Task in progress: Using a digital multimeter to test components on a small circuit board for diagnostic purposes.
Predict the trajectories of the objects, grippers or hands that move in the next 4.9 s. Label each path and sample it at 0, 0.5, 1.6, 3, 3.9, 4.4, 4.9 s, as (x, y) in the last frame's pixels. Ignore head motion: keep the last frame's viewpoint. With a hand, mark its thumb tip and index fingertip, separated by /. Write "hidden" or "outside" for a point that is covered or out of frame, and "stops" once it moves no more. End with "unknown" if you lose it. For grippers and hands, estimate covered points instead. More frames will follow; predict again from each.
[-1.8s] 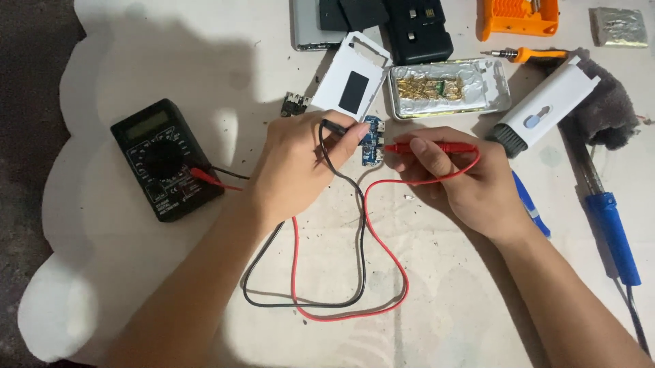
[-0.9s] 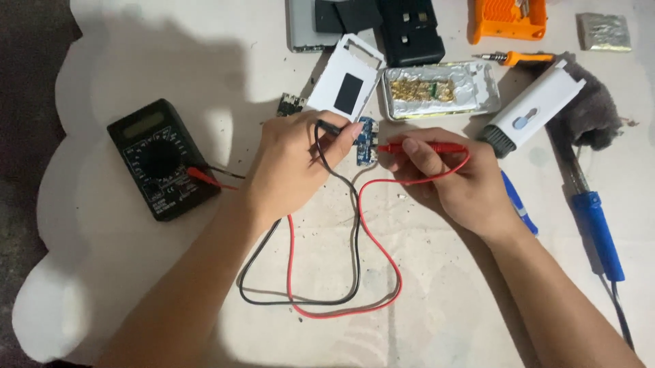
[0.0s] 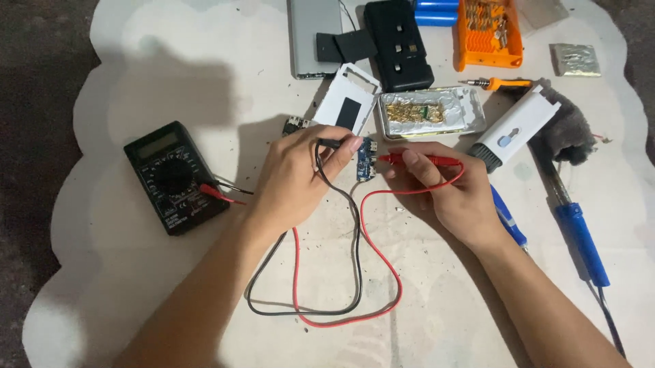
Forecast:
red multimeter probe: (420, 159) (404, 122) (429, 135) (410, 142) (412, 143) (396, 156) (508, 161)
black multimeter probe: (332, 143) (331, 128) (331, 140) (332, 144) (332, 145) (323, 142) (329, 150)
small blue circuit board: (365, 159) (365, 159) (365, 159) (365, 159) (365, 159) (364, 156) (378, 170)
left hand: (355, 145)/(350, 138) (339, 130)/(353, 119) (353, 139)/(354, 134) (357, 144)/(355, 139) (356, 143)/(357, 142) (349, 136)/(351, 137) (352, 151)/(359, 147)
right hand: (410, 154)/(387, 155) (389, 144)/(389, 109) (445, 99)/(409, 135) (417, 128)/(396, 114) (410, 128)/(390, 130) (354, 171)/(379, 148) (472, 167)/(480, 150)

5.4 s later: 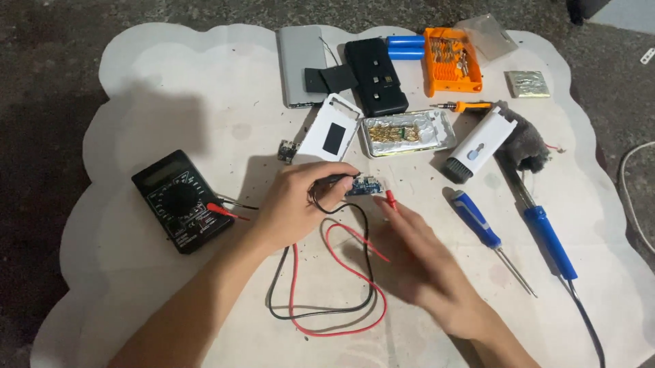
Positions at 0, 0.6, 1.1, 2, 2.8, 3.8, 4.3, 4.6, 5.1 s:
red multimeter probe: (395, 208) (422, 195) (420, 185) (413, 180) (414, 181) (413, 185) (419, 177) stops
right hand: (399, 281)/(377, 205) (422, 195)/(411, 187) (420, 181)/(414, 179) (415, 180)/(406, 176) (414, 182)/(405, 182) (408, 186)/(404, 179) (443, 223)/(428, 220) unknown

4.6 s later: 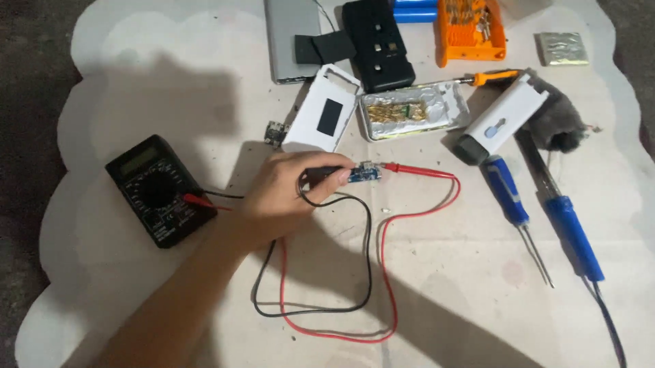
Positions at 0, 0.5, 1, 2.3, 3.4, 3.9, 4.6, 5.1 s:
red multimeter probe: (418, 171) (418, 171) (413, 174) (420, 180) (418, 179) (420, 179) (412, 180) (408, 182)
left hand: (347, 172)/(355, 164) (350, 179)/(351, 164) (348, 176)/(353, 169) (351, 175)/(358, 168) (351, 175)/(357, 170) (342, 166)/(341, 166) (342, 164)/(344, 161) (343, 165)/(344, 161)

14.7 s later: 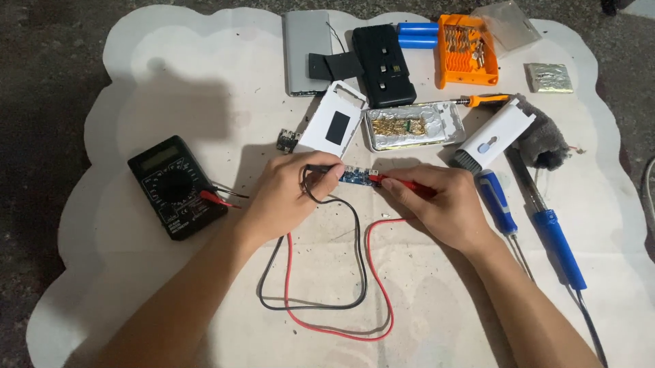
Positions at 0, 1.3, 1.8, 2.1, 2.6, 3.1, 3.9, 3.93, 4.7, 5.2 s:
red multimeter probe: (404, 184) (399, 183) (396, 185) (396, 185) (396, 185) (391, 187) (377, 191) (377, 191) (384, 194) (382, 197)
right hand: (387, 181)/(383, 174) (380, 180)/(377, 171) (377, 179)/(374, 171) (376, 180)/(373, 171) (378, 180)/(374, 171) (374, 178)/(371, 168) (367, 195)/(367, 180) (367, 198)/(368, 180) (370, 190)/(369, 176) (370, 199)/(368, 181)

